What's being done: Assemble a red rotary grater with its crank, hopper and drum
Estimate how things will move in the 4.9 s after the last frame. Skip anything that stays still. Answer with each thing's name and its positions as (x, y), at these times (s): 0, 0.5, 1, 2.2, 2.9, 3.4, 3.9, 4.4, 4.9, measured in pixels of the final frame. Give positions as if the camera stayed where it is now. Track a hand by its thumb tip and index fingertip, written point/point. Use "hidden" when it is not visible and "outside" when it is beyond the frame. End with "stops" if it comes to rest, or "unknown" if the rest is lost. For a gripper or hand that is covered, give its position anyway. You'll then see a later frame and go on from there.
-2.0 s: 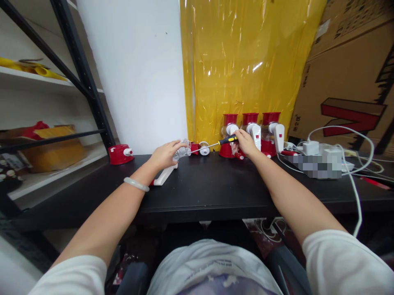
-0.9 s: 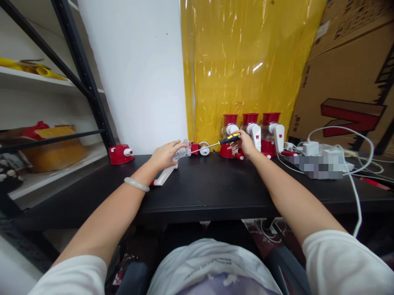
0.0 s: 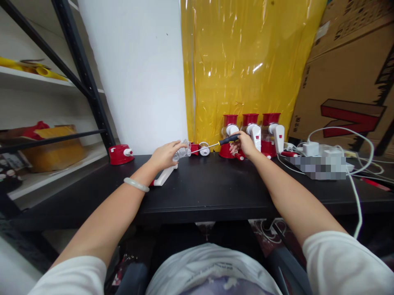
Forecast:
clear plastic grater housing: (179, 152) (179, 151) (179, 152) (179, 152) (180, 151) (179, 152) (179, 152) (178, 152) (174, 144)

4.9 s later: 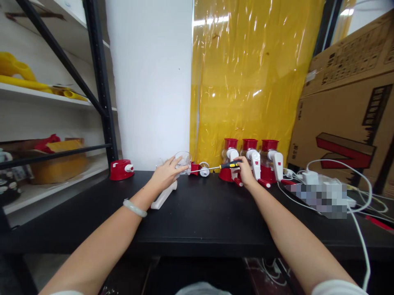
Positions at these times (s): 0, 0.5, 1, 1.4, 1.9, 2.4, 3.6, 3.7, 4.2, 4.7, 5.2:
black and yellow screwdriver: (219, 167) (219, 168) (221, 175) (223, 178) (225, 176) stops
clear plastic grater housing: (176, 166) (177, 165) (178, 167) (177, 168) (181, 168) (184, 171) stops
left hand: (174, 176)/(187, 167) (176, 174)/(188, 170) (172, 173)/(186, 171) (176, 176)/(189, 173) (179, 177)/(192, 173) (182, 181)/(195, 174) (181, 182)/(192, 172) stops
right hand: (237, 159)/(235, 161) (239, 161)/(237, 162) (243, 171)/(238, 170) (246, 174)/(242, 172) (246, 173)/(244, 170) (246, 170)/(247, 166) (241, 171)/(243, 173) (241, 171)/(243, 173) (240, 172)/(242, 171) (240, 174)/(242, 169) (242, 172)/(243, 168)

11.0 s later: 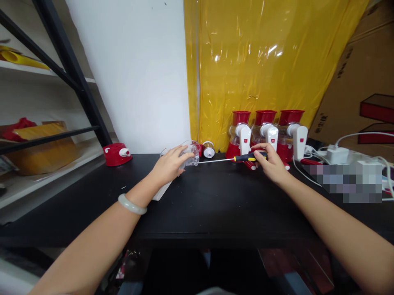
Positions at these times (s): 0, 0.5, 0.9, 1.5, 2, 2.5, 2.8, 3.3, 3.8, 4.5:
black and yellow screwdriver: (233, 158) (233, 159) (233, 159) (233, 158) (233, 159) (233, 159) (233, 158) (233, 158) (218, 143) (211, 154)
clear plastic grater housing: (183, 156) (184, 155) (184, 155) (184, 155) (184, 155) (184, 155) (184, 156) (183, 156) (174, 149) (169, 154)
left hand: (182, 167)/(193, 156) (182, 167)/(193, 157) (182, 167)/(193, 157) (182, 168)/(193, 156) (182, 167)/(193, 156) (183, 167)/(193, 157) (183, 167)/(193, 156) (183, 167)/(193, 157) (175, 162)/(183, 149) (169, 163)/(180, 153)
right hand: (255, 152)/(254, 148) (256, 152)/(254, 147) (255, 152)/(253, 148) (256, 153)/(254, 148) (256, 152)/(253, 149) (256, 151)/(253, 151) (254, 153)/(254, 147) (255, 152)/(254, 145) (239, 131)/(241, 129) (230, 144)/(231, 146)

